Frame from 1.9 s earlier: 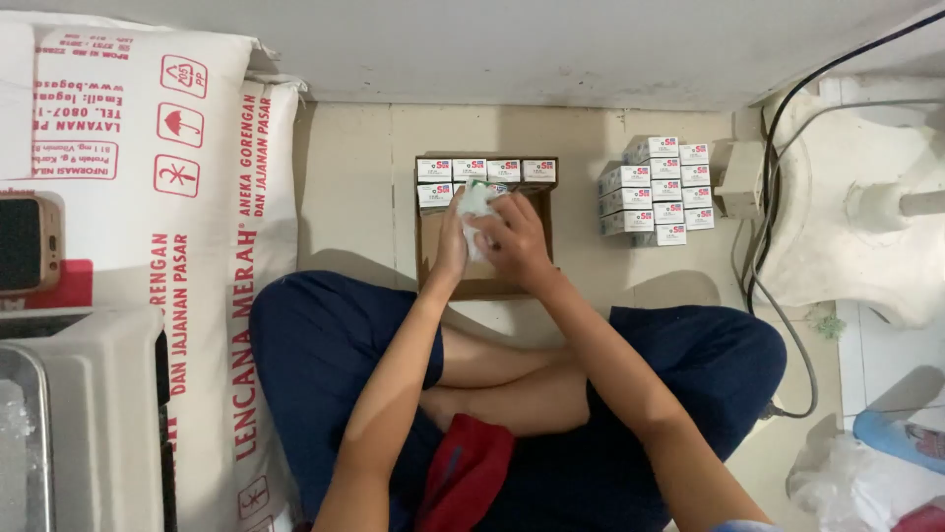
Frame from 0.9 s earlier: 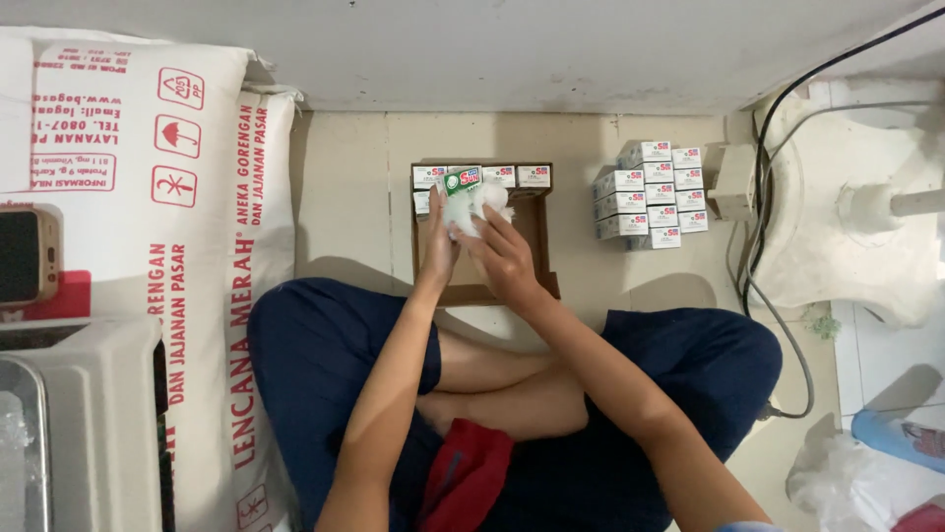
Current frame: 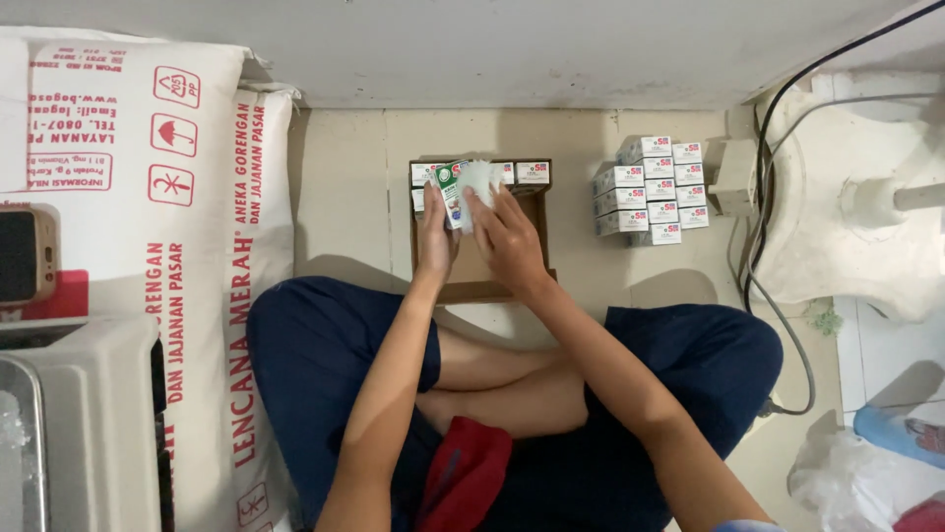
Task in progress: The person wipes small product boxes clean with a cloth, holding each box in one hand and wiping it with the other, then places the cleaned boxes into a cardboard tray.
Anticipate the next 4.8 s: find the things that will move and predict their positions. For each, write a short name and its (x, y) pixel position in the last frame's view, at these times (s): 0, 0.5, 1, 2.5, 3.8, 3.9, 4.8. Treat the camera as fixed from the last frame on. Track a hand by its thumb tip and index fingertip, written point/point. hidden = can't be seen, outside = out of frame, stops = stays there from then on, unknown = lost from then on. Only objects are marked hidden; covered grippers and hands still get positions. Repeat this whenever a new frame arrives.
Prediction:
crumpled white cloth: (477, 189) (474, 204) (473, 194) (487, 179) (474, 199) (464, 215) (469, 207)
left hand: (432, 190)/(430, 170) (433, 190)/(425, 181) (432, 193)/(424, 176) (456, 193)/(443, 177) (428, 183)/(439, 169) (419, 181)/(434, 168) (423, 177)/(436, 171)
right hand: (474, 212)/(463, 192) (453, 244)/(449, 221) (451, 241)/(449, 203) (465, 220)/(477, 174) (478, 216)/(463, 209) (468, 239)/(456, 237) (467, 223)/(460, 224)

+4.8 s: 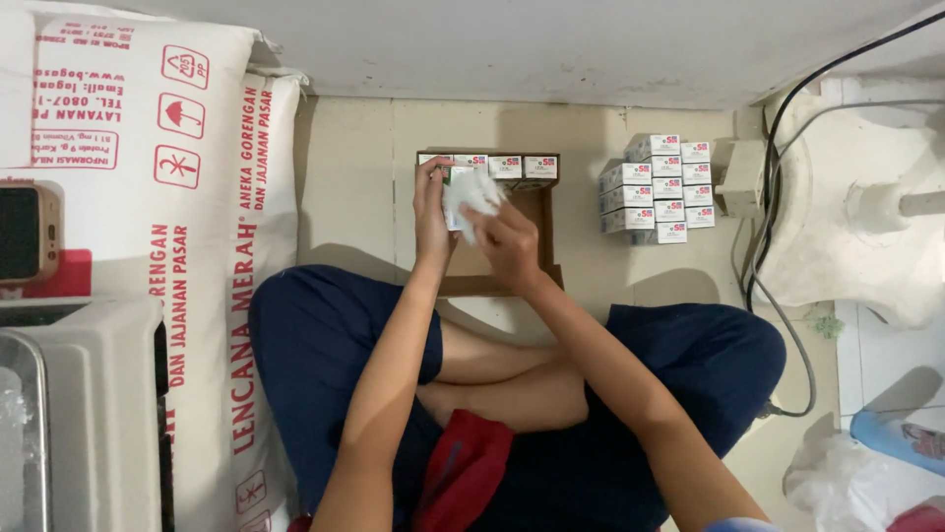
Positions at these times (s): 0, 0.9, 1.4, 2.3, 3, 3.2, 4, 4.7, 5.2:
small white and green product box: (459, 198) (461, 197) (475, 204) (471, 203) (472, 202) (468, 203) (463, 201) (472, 205) (477, 207)
crumpled white cloth: (475, 198) (458, 224) (495, 185) (467, 215) (473, 212) (478, 198) (479, 196) (491, 193) (501, 179)
left hand: (430, 166)/(443, 161) (433, 164)/(450, 162) (459, 174)/(472, 169) (450, 179)/(466, 171) (452, 174)/(470, 168) (449, 173)/(467, 168) (437, 172)/(458, 164) (446, 175)/(461, 166) (460, 179)/(477, 168)
right hand: (473, 215)/(467, 215) (449, 241)/(447, 247) (489, 204)/(489, 210) (458, 235)/(452, 242) (462, 234)/(466, 242) (475, 218)/(477, 226) (478, 220)/(471, 225) (487, 213)/(485, 217) (496, 208)/(488, 202)

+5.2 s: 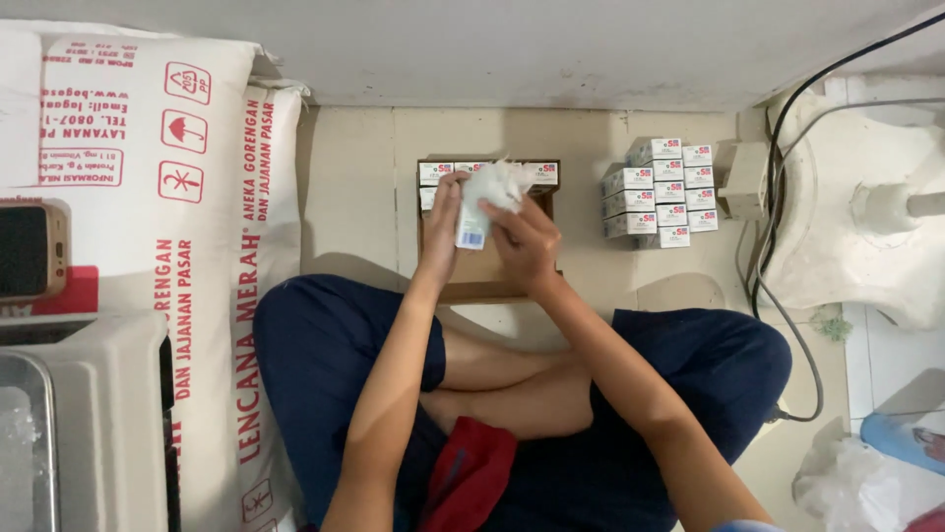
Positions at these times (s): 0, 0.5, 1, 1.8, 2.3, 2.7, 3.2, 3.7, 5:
small white and green product box: (472, 214) (472, 217) (480, 221) (469, 214) (424, 198) (442, 198) (444, 202) (447, 207) (447, 210)
crumpled white cloth: (496, 186) (482, 203) (491, 202) (487, 204) (482, 235) (461, 218) (456, 216) (472, 201) (476, 202)
left hand: (456, 186)/(472, 176) (459, 204)/(467, 183) (465, 197)/(480, 186) (450, 185)/(466, 181) (413, 179)/(432, 172) (398, 178)/(438, 172) (402, 175)/(439, 176) (408, 169)/(448, 174) (407, 188)/(444, 176)
right hand: (492, 215)/(483, 209) (482, 223)/(471, 220) (488, 221)/(481, 228) (483, 225)/(480, 234) (511, 222)/(511, 212) (455, 246)/(456, 255) (458, 240)/(458, 243) (474, 225)/(461, 220) (471, 225)/(457, 218)

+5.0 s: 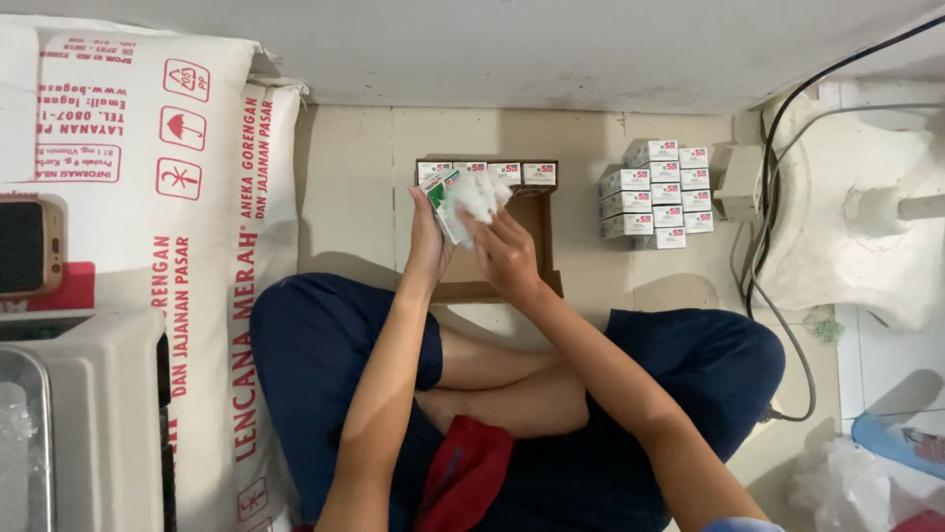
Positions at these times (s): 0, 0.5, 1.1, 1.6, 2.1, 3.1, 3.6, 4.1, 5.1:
crumpled white cloth: (478, 199) (473, 212) (484, 197) (466, 217) (480, 203) (473, 212) (491, 190) (484, 198) (489, 182)
left hand: (409, 184)/(446, 173) (418, 185)/(443, 179) (430, 185)/(458, 176) (418, 188)/(451, 184) (428, 188)/(458, 182) (425, 189)/(459, 186) (446, 183)/(463, 177) (432, 184)/(458, 185) (433, 181)/(466, 187)
right hand: (472, 222)/(458, 216) (464, 241)/(446, 232) (483, 226)/(468, 211) (456, 246)/(441, 243) (479, 230)/(459, 219) (467, 236)/(446, 229) (490, 218)/(472, 200) (482, 223)/(464, 211) (486, 210)/(470, 185)

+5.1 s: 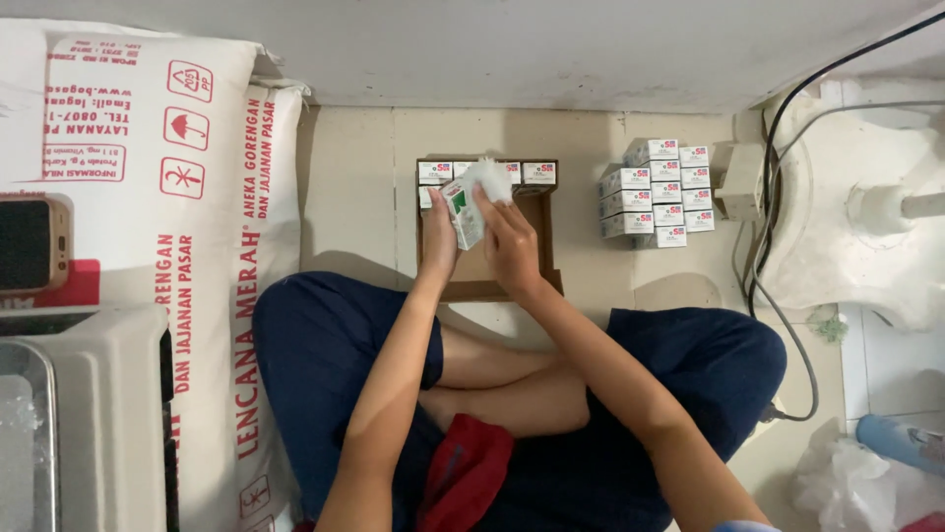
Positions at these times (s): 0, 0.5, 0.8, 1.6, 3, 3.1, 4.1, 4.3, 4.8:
crumpled white cloth: (489, 183) (479, 205) (498, 191) (477, 206) (491, 196) (484, 210) (496, 191) (483, 205) (489, 190)
left hand: (433, 182)/(466, 189) (428, 181)/(462, 180) (433, 182)/(463, 184) (434, 168)/(449, 177) (440, 178)/(458, 180) (434, 180)/(458, 180) (446, 177)/(457, 179) (442, 184)/(465, 183) (433, 183)/(459, 179)
right hand: (486, 212)/(470, 187) (474, 232)/(453, 221) (495, 223)/(482, 198) (476, 239)/(458, 222) (490, 228)/(474, 206) (480, 238)/(461, 220) (491, 227)/(477, 201) (471, 238)/(450, 227) (486, 223)/(471, 203)

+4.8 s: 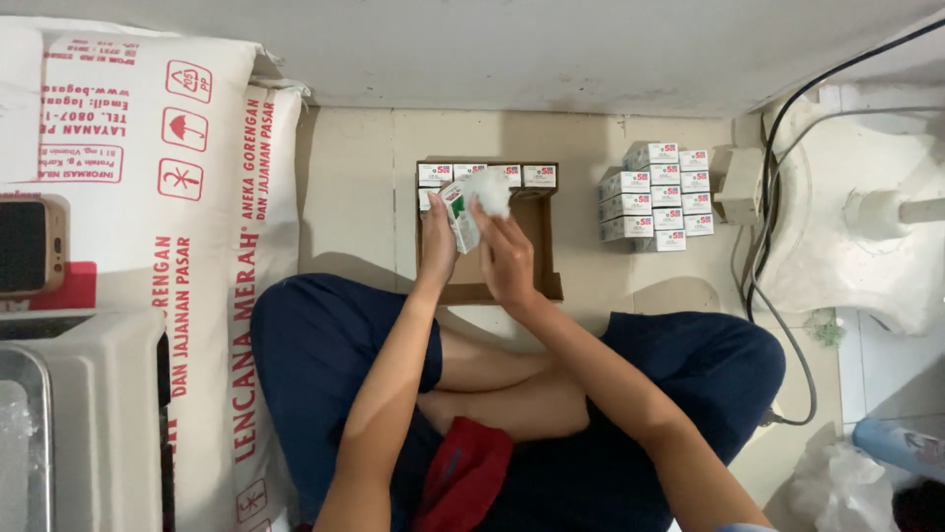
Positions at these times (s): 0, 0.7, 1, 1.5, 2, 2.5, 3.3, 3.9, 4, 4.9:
crumpled white cloth: (489, 192) (482, 200) (483, 190) (477, 208) (478, 200) (484, 191) (477, 218) (483, 208) (478, 218) (475, 213)
left hand: (433, 186)/(458, 181) (435, 182)/(469, 188) (422, 182)/(462, 188) (430, 179)/(466, 186) (429, 178)/(471, 188) (426, 176)/(457, 179) (409, 183)/(444, 179) (402, 180)/(446, 170) stops
right hand: (486, 226)/(470, 206) (482, 233)/(463, 213) (481, 223)/(462, 202) (475, 243)/(453, 226) (470, 233)/(446, 219) (488, 225)/(465, 202) (473, 253)/(447, 240) (486, 236)/(462, 218) (473, 254)/(450, 240) (473, 237)/(449, 226)

